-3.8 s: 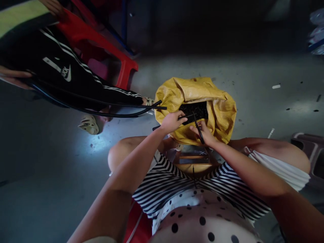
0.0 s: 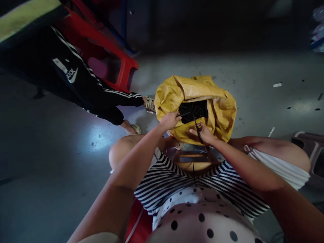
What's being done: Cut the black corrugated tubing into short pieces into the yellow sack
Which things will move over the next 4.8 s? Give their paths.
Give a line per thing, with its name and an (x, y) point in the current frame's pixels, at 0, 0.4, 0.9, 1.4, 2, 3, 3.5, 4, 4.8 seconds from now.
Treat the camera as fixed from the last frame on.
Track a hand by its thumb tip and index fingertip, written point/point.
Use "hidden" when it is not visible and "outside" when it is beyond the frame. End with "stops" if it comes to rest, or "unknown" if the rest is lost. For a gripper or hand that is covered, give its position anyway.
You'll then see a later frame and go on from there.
short black corrugated tube: (180, 116) (184, 120) (184, 122) (180, 116) (183, 120) (185, 121) (184, 121) (182, 117) (181, 119)
left hand: (180, 118)/(181, 118) (185, 122)/(186, 121) (179, 125)/(182, 124) (179, 118)/(181, 117) (181, 122)/(180, 121) (183, 122)/(183, 122) (180, 123)/(179, 126) (180, 120)/(181, 122) (180, 121)/(180, 121)

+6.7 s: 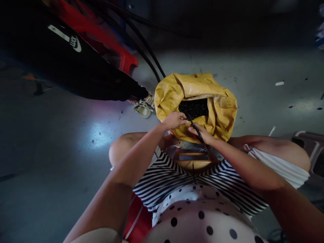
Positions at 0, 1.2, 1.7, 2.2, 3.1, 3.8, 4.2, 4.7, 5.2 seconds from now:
black scissors: (195, 129) (201, 125) (198, 128) (195, 128) (193, 130) (203, 123) (222, 108) (217, 108) (202, 117)
long black corrugated tube: hidden hidden hidden (110, 82) (102, 86) (167, 93) (168, 107) (170, 111) (179, 105)
right hand: (188, 128)/(190, 130) (192, 123)/(194, 124) (191, 127)/(193, 127) (189, 131)/(192, 130) (189, 133)/(192, 132) (196, 119)/(197, 123) (215, 101)/(215, 104) (207, 105)/(211, 103) (190, 121)/(201, 109)

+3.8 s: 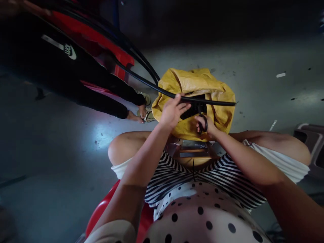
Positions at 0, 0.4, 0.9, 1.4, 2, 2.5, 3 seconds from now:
black scissors: (201, 120) (220, 104) (214, 104) (199, 114) (199, 115) (196, 114) (200, 108)
long black corrugated tube: (162, 91) (164, 106) (167, 110) (174, 103) (174, 103) (178, 105) (173, 101)
left hand: (176, 90)/(179, 94) (166, 100)/(168, 103) (194, 114)/(186, 106) (190, 96)/(182, 96) (197, 103)/(184, 104) (197, 106)/(192, 103) (192, 104)/(188, 99)
right hand: (194, 116)/(195, 120) (212, 97)/(213, 100) (204, 102)/(208, 99) (187, 118)/(198, 106) (189, 123)/(199, 113) (192, 117)/(197, 113) (200, 114)/(203, 107)

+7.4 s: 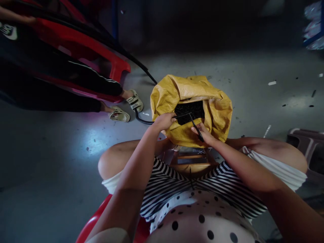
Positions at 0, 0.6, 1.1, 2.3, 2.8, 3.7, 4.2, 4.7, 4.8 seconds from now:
long black corrugated tube: (156, 122) (157, 122) (158, 123) (163, 124) (164, 124) (164, 123) (165, 124) (162, 122) (162, 124)

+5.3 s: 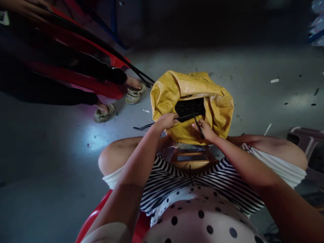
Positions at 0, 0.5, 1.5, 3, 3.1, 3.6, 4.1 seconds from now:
long black corrugated tube: (163, 122) (161, 119) (160, 120) (162, 123) (162, 123) (158, 121) (155, 120)

